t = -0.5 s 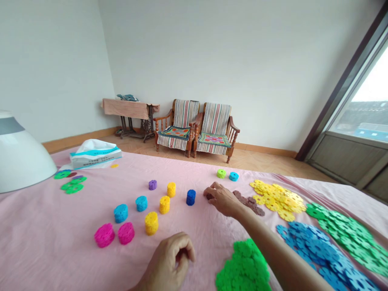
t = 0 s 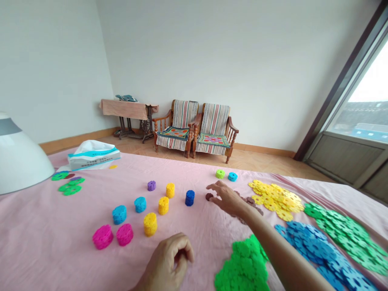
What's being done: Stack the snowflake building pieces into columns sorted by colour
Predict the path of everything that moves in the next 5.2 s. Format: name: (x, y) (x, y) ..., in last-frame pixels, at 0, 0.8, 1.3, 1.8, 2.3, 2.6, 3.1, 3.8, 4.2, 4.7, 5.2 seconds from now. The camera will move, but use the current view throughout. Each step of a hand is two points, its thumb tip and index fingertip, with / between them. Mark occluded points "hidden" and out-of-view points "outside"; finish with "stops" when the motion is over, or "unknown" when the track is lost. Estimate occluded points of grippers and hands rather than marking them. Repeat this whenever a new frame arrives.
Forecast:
brown snowflake piece: hidden (241, 196) (241, 196) (241, 195) (238, 195) (238, 195) (235, 192) (211, 193) stops
right hand: (214, 198)/(208, 190) (243, 204)/(241, 199) (240, 202)/(239, 198) (238, 202)/(238, 198) (240, 202)/(237, 201) (240, 205)/(237, 201) (233, 197)/(233, 195) (211, 197)/(211, 193) (212, 199)/(210, 195) (228, 188)/(226, 186) (233, 194)/(231, 191)

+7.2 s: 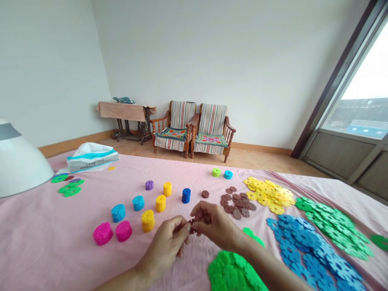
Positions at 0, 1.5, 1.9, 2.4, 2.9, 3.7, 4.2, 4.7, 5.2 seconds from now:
brown snowflake piece: (192, 226) (203, 191) (203, 192) (203, 192) (203, 192) (203, 192) (203, 192) (203, 192) hidden
brown snowflake piece: hidden hidden hidden (234, 189) (233, 191) (232, 192) (228, 192) (188, 223) (195, 199)
left hand: (194, 221)/(190, 236) (193, 229)/(190, 240) (194, 228)/(190, 240) (195, 229)/(189, 241) (195, 230)/(189, 242) (195, 230)/(190, 241) (195, 230)/(190, 241) (189, 220)/(186, 233) (186, 219)/(186, 228)
right hand: (195, 228)/(192, 222) (205, 195)/(205, 191) (220, 184)/(219, 181) (233, 190)/(232, 187) (233, 192)/(235, 191) (232, 191)/(233, 191) (228, 189)/(227, 195) (190, 225)/(189, 220) (198, 207)/(195, 202)

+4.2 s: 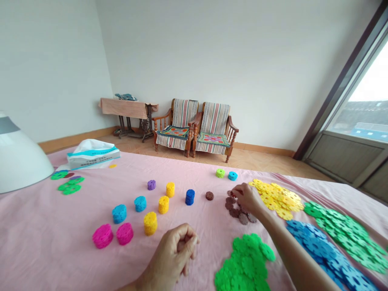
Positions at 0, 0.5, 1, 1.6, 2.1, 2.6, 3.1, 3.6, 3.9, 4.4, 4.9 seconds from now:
brown snowflake piece: (233, 195) (194, 228) (201, 202) (209, 193) (209, 194) (209, 194) (209, 194) hidden hidden hidden hidden
brown snowflake piece: hidden hidden hidden hidden hidden (230, 199) (230, 198) (213, 191) (210, 192) stops
left hand: (201, 236)/(195, 247) (195, 225)/(192, 239) (192, 224)/(191, 233) (196, 227)/(193, 237) (196, 227)/(193, 237) (197, 228)/(193, 239) stops
right hand: (234, 191)/(233, 197) (196, 230)/(195, 225) (205, 211)/(201, 205) (210, 196)/(210, 191) (216, 190)/(215, 186) (239, 203)/(228, 197) (231, 200)/(229, 198) (211, 193)/(212, 191) (210, 195)/(212, 193) (210, 196)/(212, 194) (228, 205)/(227, 202)

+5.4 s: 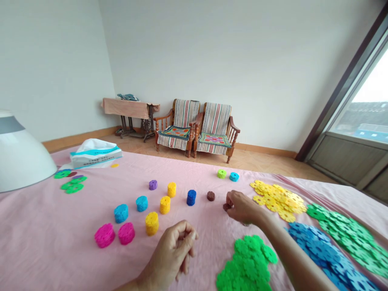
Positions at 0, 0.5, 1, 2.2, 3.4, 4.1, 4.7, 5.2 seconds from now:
brown snowflake piece: (227, 207) (221, 199) (212, 192) stops
left hand: (199, 231)/(194, 242) (199, 231)/(194, 242) (199, 231)/(195, 242) (210, 212)/(203, 189) (209, 210)/(208, 185) (209, 212)/(209, 185) (212, 211)/(220, 195) (238, 222)/(241, 214)
right hand: (230, 208)/(229, 206) (226, 199)/(224, 198) (216, 190)/(216, 192) (230, 211)/(222, 193) (226, 212)/(218, 194) (226, 211)/(217, 192) (239, 200)/(230, 193) (263, 209)/(254, 204)

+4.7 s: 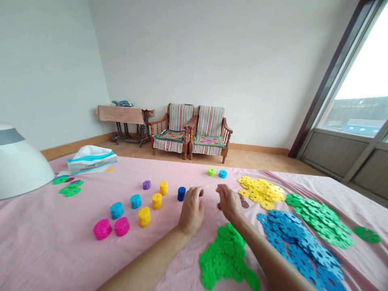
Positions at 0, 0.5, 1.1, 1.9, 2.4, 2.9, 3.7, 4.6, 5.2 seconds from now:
brown snowflake piece: hidden (222, 206) (210, 186) (201, 188) (201, 188) (201, 188) hidden hidden hidden
brown snowflake piece: hidden hidden (230, 210) (230, 210) (230, 210) (230, 210) (202, 183) stops
left hand: (199, 204)/(206, 190) (222, 212)/(225, 206) (210, 193)/(212, 190) (202, 193)/(202, 191) (211, 194)/(214, 191) (231, 215)/(234, 213) (202, 189)/(203, 186) (202, 192)/(203, 187) (226, 191)/(224, 188)
right hand: (223, 194)/(216, 188) (243, 199)/(237, 196) (241, 200)/(235, 198) (240, 201)/(233, 201) (243, 199)/(236, 197) stops

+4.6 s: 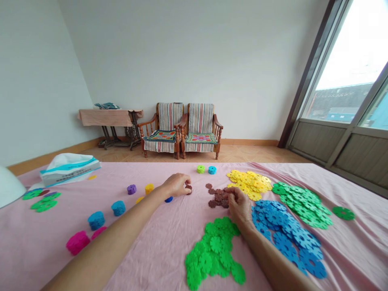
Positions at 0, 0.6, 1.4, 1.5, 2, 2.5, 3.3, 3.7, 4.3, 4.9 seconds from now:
brown snowflake piece: (209, 186) (210, 185) (194, 173) (191, 177) (189, 185) (189, 185) (187, 188) stops
left hand: (190, 191)/(190, 187) (214, 188)/(212, 185) (191, 179)/(196, 178) (188, 183)/(192, 181) (188, 192)/(189, 190) (188, 191)/(189, 190) (186, 208)/(179, 187) stops
right hand: (230, 193)/(225, 191) (231, 193)/(225, 191) (230, 193)/(224, 192) (229, 193)/(224, 192) (229, 195)/(223, 192) (229, 194)/(224, 192) (203, 197)/(197, 186) (197, 198)/(195, 183) (196, 201)/(192, 185) (196, 199)/(192, 185)

